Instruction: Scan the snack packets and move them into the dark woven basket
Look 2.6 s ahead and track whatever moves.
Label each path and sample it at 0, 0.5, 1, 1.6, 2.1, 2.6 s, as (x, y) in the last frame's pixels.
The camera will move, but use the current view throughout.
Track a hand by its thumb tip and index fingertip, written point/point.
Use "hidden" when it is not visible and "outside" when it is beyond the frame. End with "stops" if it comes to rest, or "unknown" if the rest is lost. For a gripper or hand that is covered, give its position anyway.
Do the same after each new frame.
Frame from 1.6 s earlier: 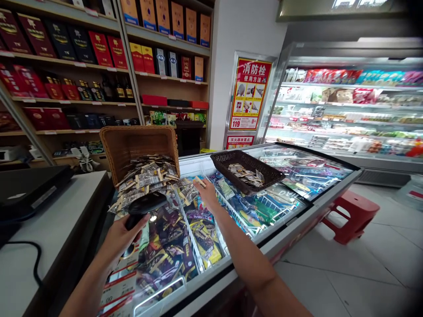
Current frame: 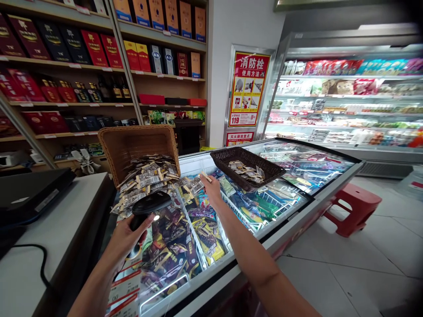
black handheld barcode scanner: (149, 205) (148, 204) (146, 202) (131, 200) (107, 203) (117, 200)
small clear snack packet with tan ends: (197, 183) (198, 184) (212, 167) hidden hidden hidden
small clear snack packet with tan ends: hidden hidden hidden hidden (132, 201) (155, 196)
left hand: (159, 218)/(147, 227) (157, 216)/(146, 228) (153, 215)/(141, 229) (144, 212)/(133, 223) (126, 207)/(116, 217) (132, 208)/(123, 217)
right hand: (199, 174)/(204, 181) (205, 173)/(205, 179) (218, 162)/(219, 168) (241, 163)/(247, 164) (143, 196)/(153, 199) (164, 187)/(171, 188)

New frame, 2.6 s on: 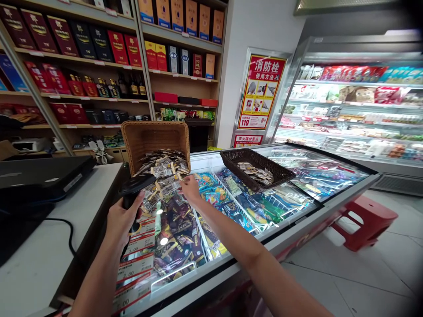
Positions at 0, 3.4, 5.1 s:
black handheld barcode scanner: (137, 186) (153, 189) hidden
small clear snack packet with tan ends: (170, 185) (196, 182) (251, 163)
left hand: (150, 194)/(140, 201) (164, 200)/(153, 207) unknown
right hand: (176, 179)/(183, 181) (202, 170)/(204, 176) (246, 162)/(248, 165)

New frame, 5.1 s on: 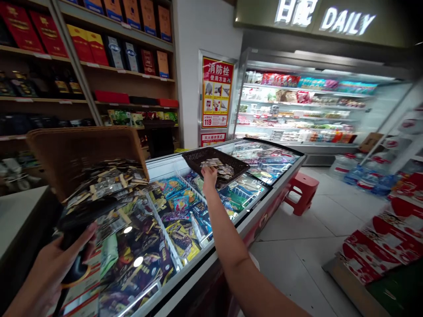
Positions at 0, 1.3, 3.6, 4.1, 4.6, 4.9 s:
black handheld barcode scanner: hidden (118, 220) hidden hidden (95, 214) (113, 216)
right hand: (206, 164)/(210, 166) (170, 182)/(175, 187) (155, 196)/(159, 196) (93, 225)/(116, 209) (160, 186)/(166, 189) (169, 182)/(174, 188)

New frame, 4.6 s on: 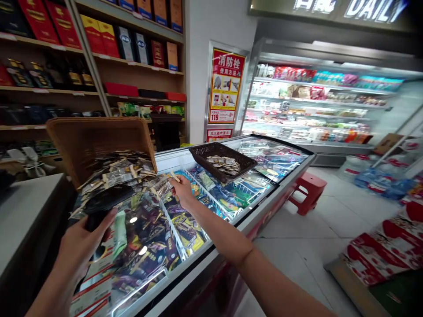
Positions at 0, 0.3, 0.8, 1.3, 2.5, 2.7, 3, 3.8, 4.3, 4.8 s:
black handheld barcode scanner: (108, 201) (125, 203) (128, 203) (137, 207) (94, 203) (86, 203) (59, 209) (114, 204) (135, 208) (137, 208)
small clear snack packet with tan ends: (165, 186) (172, 185) (174, 185) (175, 184) (232, 153) hidden hidden hidden hidden hidden
small clear snack packet with tan ends: hidden hidden hidden hidden hidden hidden (101, 215) (169, 187) stops
left hand: (123, 209)/(110, 224) (136, 213)/(126, 223) (137, 217)/(128, 224) (146, 223)/(133, 232) unknown
right hand: (168, 178)/(173, 181) (177, 174)/(182, 180) (178, 173)/(183, 180) (179, 174)/(184, 180) (234, 150)/(236, 153) unknown

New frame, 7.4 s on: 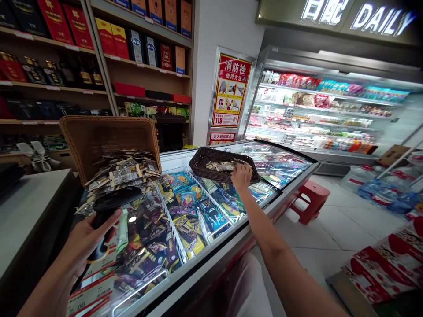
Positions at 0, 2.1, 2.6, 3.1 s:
black handheld barcode scanner: (116, 201) (119, 204) (133, 202) (117, 199)
left hand: (127, 212)/(116, 224) (133, 214)/(121, 223) (142, 213)/(132, 224) (126, 215)/(110, 227)
right hand: (231, 167)/(230, 169) (194, 179)/(198, 184) (155, 177)/(166, 177) (169, 175)/(176, 177)

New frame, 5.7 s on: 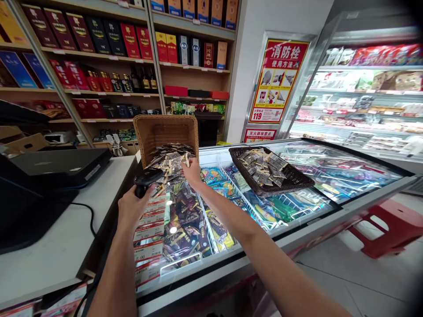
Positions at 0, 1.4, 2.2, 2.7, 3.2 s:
black handheld barcode scanner: (147, 179) (171, 186) (179, 186) (128, 180) hidden
small clear snack packet with tan ends: (178, 162) (217, 168) (204, 175) hidden hidden
left hand: (155, 186)/(146, 196) (177, 200)/(164, 206) (182, 201)/(167, 206) (141, 184)/(134, 191) unknown
right hand: (181, 163)/(184, 162) (225, 164)/(228, 168) (211, 168)/(213, 171) (246, 164)/(251, 162) (171, 160)/(179, 159)

